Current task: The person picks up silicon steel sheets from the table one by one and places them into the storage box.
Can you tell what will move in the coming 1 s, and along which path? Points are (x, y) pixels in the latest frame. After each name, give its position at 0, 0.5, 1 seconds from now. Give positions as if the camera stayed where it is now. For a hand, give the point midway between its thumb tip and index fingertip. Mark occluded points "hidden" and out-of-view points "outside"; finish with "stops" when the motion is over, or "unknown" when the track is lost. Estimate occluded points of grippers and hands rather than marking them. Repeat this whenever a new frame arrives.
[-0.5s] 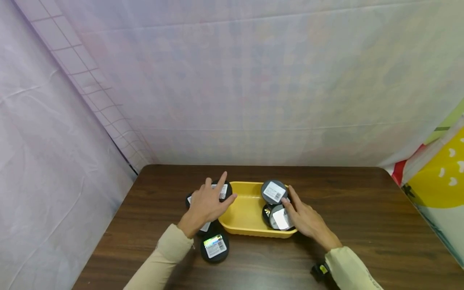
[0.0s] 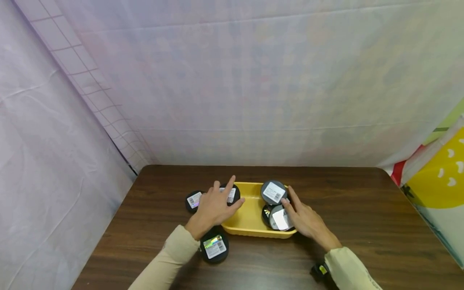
round black steel disc with white label: (228, 195) (236, 199) (243, 202)
left hand: (246, 186) (253, 190) (259, 194)

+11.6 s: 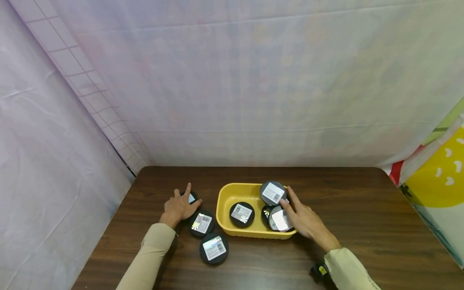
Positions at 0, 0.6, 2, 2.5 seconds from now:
left hand: (203, 190) (203, 190) (211, 184) unknown

